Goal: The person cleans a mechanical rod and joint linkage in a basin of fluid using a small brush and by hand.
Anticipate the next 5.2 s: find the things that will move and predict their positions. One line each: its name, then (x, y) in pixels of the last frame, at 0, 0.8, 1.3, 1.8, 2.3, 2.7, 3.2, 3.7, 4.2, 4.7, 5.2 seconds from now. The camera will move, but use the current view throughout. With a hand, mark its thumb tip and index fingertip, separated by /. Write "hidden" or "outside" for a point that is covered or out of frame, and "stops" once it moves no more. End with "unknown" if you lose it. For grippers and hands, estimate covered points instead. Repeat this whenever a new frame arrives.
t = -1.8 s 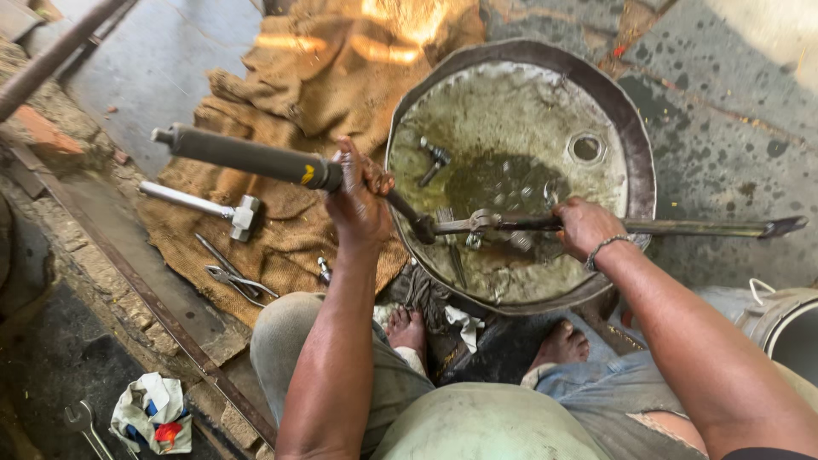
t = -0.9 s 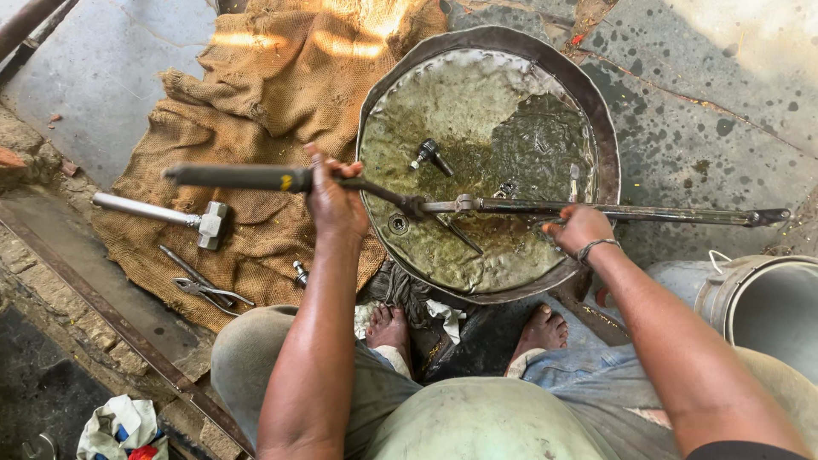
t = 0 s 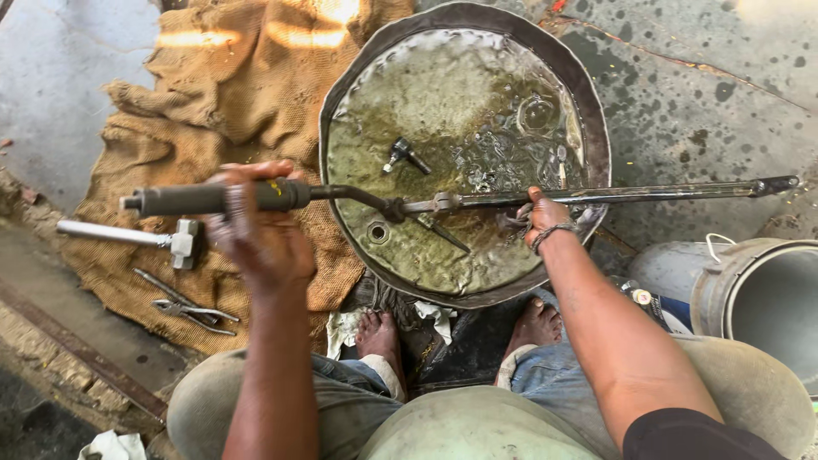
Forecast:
long metal rod linkage: (445, 202) (420, 211) (414, 199) (389, 199) (401, 226) (395, 206) (392, 180) (382, 190) (371, 229) (368, 236) (357, 236)
dark oily rag: (518, 221) (568, 239) (571, 233) (547, 228) (535, 233) (478, 216) (439, 226) (481, 228) (501, 213) (380, 175) (153, 204)
left hand: (238, 191)/(245, 192) (190, 210)/(209, 227) (167, 219)/(199, 232) (193, 190)/(195, 205) (264, 179)/(258, 187) (257, 195)/(257, 208) (242, 194)/(243, 203) (273, 200)/(260, 186) (256, 205)/(241, 192) (257, 180)/(252, 176) (277, 199)/(263, 184)
right hand: (532, 187)/(532, 196) (571, 207)/(590, 214) (576, 220)/(585, 219) (543, 220)/(554, 217) (528, 208)/(528, 210) (494, 201)/(497, 193) (466, 222)/(463, 219) (486, 220)/(480, 212) (493, 198)/(486, 189) (355, 167)/(352, 151) (126, 206)/(134, 208)

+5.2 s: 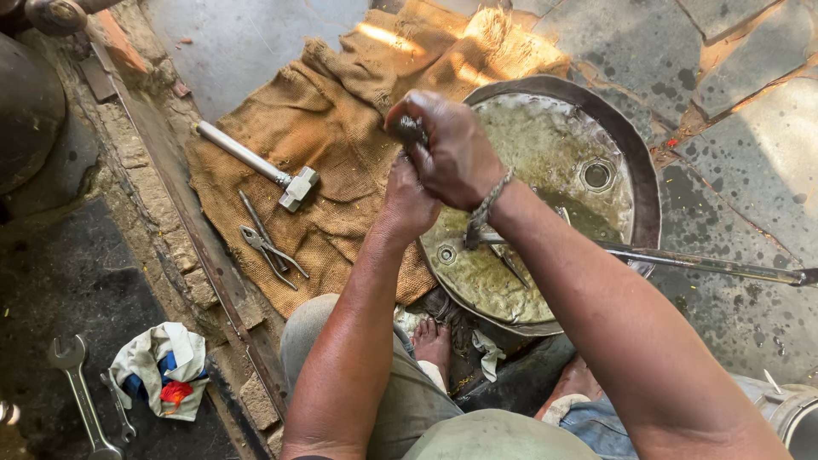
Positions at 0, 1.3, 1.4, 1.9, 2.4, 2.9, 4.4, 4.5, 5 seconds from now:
long metal rod linkage: (496, 238) (547, 239) (549, 235) (541, 237) (554, 240) (552, 242) (522, 245) (532, 242) (555, 236)
dark oily rag: (409, 128) (468, 191) (461, 189) (451, 171) (435, 144) hidden (464, 133) (478, 132) (479, 222)
left hand: (449, 177)/(446, 160) (441, 160)/(428, 137) (438, 156)/(433, 134) (436, 185)/(430, 177) (430, 172)/(436, 181) (442, 182)/(440, 172) (445, 170)/(443, 156) (452, 166)/(452, 155) (438, 155)/(437, 147)
right hand: (393, 118)/(391, 123) (476, 176)/(461, 174) (469, 175)/(453, 174) (426, 125)/(415, 119) (419, 157)/(414, 142) (460, 144)/(434, 118) (441, 140)/(438, 138) (456, 136)/(456, 141) (486, 217)/(477, 206)

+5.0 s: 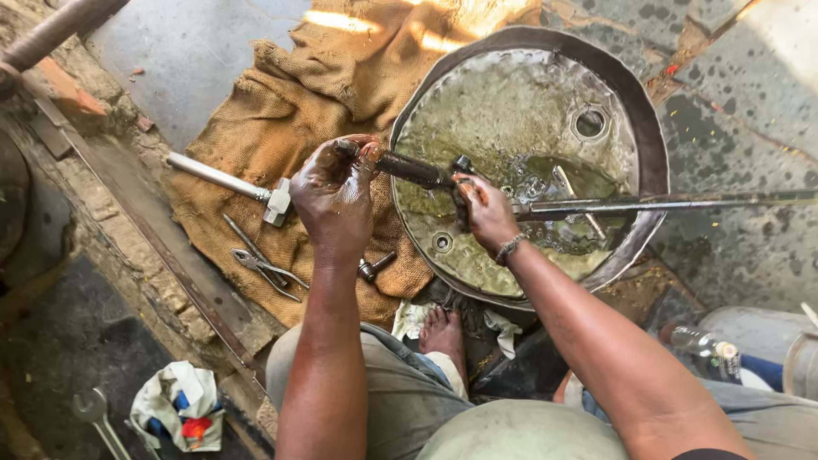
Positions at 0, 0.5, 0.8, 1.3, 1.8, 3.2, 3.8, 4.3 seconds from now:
long metal rod linkage: (521, 211) (538, 200) (534, 196) (539, 175) (535, 182) (498, 178) (513, 176) (522, 187)
dark oily rag: (460, 198) (453, 187) (433, 170) (445, 187) (461, 213) (457, 238) (468, 242) (469, 253)
left hand: (373, 152)/(369, 142) (381, 166)/(354, 144) (374, 159)/(359, 136) (333, 144)/(343, 133) (320, 143)/(331, 142) (303, 157)/(312, 156) (304, 147)/(316, 151) (306, 157)/(318, 154)
right hand: (467, 191)/(455, 182) (451, 195)/(439, 179) (435, 185)/(423, 146) (441, 216)/(448, 180) (459, 226)/(457, 207) (467, 254)/(464, 242) (469, 252)/(470, 241) (473, 266)/(471, 249)

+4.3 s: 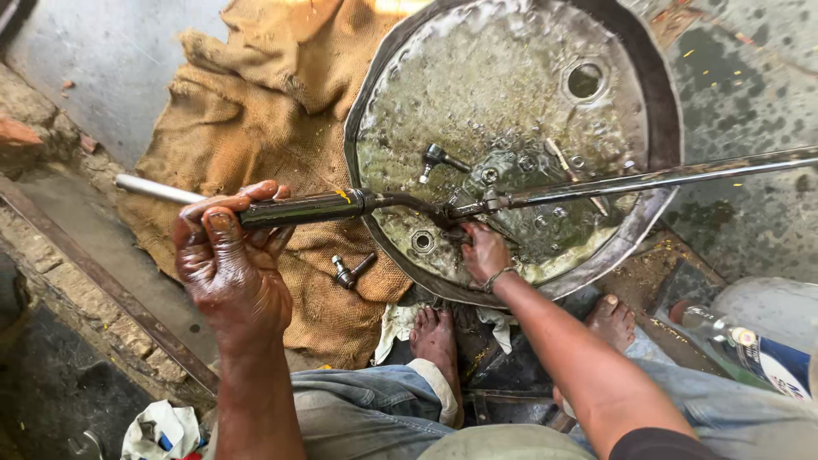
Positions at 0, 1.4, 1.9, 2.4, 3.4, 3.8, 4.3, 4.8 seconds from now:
dark oily rag: (460, 234) (466, 253) stops
small pale toothbrush: (575, 175) (575, 175) (575, 175) (575, 175) (457, 212) (455, 229) (443, 221) (455, 223)
left hand: (213, 214)/(230, 205) (208, 262)/(217, 256) (199, 286)/(207, 280) (206, 282)/(194, 286) (222, 265)/(206, 272) (222, 264)/(209, 271) (231, 266)/(218, 272) (229, 265)/(216, 271)
right hand: (468, 244)/(464, 224) (565, 201)/(567, 164) (580, 202)/(583, 173) (550, 209)/(568, 204) (482, 240)/(473, 226) (482, 262)/(469, 238) (472, 249)/(473, 253) (482, 252)/(478, 244)

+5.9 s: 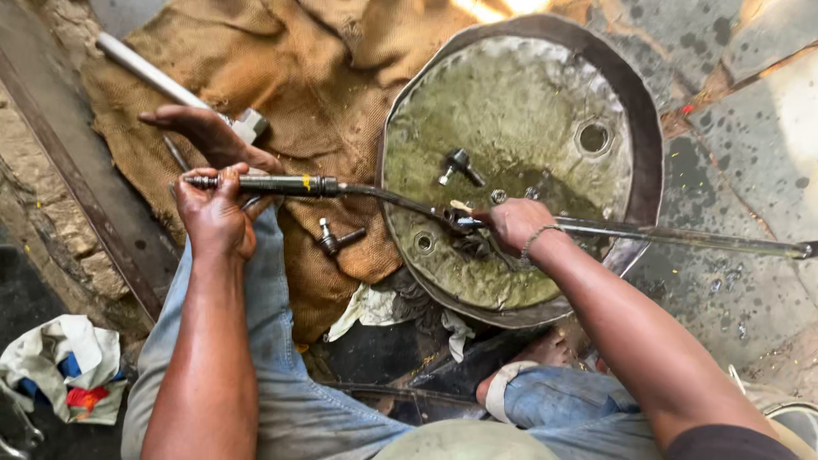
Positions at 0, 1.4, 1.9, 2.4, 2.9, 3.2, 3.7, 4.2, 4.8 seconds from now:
long metal rod linkage: (491, 220) (524, 217) (521, 226) (522, 221) (529, 226) (522, 223) (527, 223) (530, 221) (523, 224)
small pale toothbrush: (465, 210) (483, 236) (485, 250) (519, 249) (514, 221) (471, 232) (462, 227) (470, 216) (466, 230)
left hand: (233, 170)/(210, 171) (234, 168)/(213, 168) (229, 166)/(207, 166) (233, 165)/(211, 167) (248, 168)/(220, 170) (249, 171)/(222, 174) (252, 169)/(228, 171) (247, 173)/(221, 175) (245, 176)/(218, 177)
right hand: (497, 226)/(482, 223) (508, 273)/(490, 250) (504, 276)/(488, 254) (520, 269)/(522, 261) (522, 257)/(521, 251) (481, 270)/(477, 261) (464, 255)/(461, 241) (471, 247)/(468, 248) (489, 256)/(481, 237)

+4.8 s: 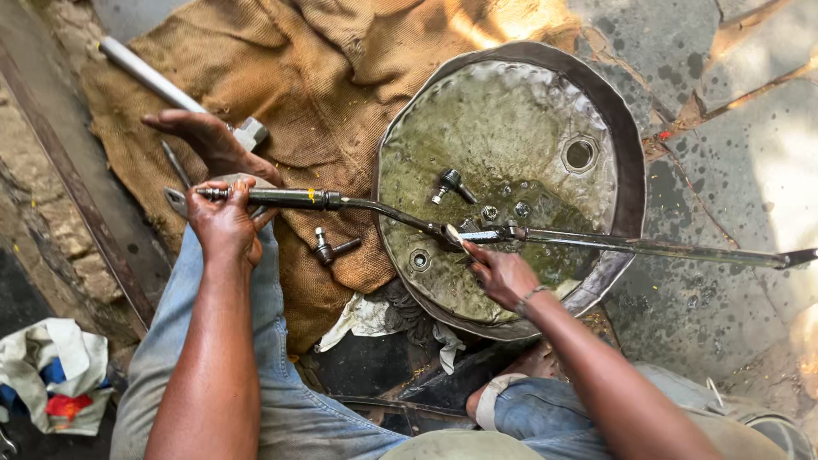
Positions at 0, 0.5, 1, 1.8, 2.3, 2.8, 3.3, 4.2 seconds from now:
long metal rod linkage: (513, 234) (477, 237) (528, 234) (528, 241) (524, 239) (493, 235) (513, 233) (509, 231)
small pale toothbrush: (458, 239) (451, 227) (450, 232) (458, 239) (448, 234) (476, 215) (410, 219) (448, 234)
left hand: (244, 180)/(217, 180) (244, 185)/(215, 186) (244, 183)/(220, 182) (241, 179)/(215, 179) (238, 181)/(213, 180) (236, 176)/(211, 174) (239, 171)/(212, 170) (236, 167)/(206, 163)
right hand: (479, 265)/(471, 247) (483, 221)/(479, 226) (471, 234)/(473, 241) (466, 239)/(465, 240) (477, 232)/(462, 231) (504, 233)/(486, 220) (401, 254)/(403, 222) (456, 270)/(458, 254)

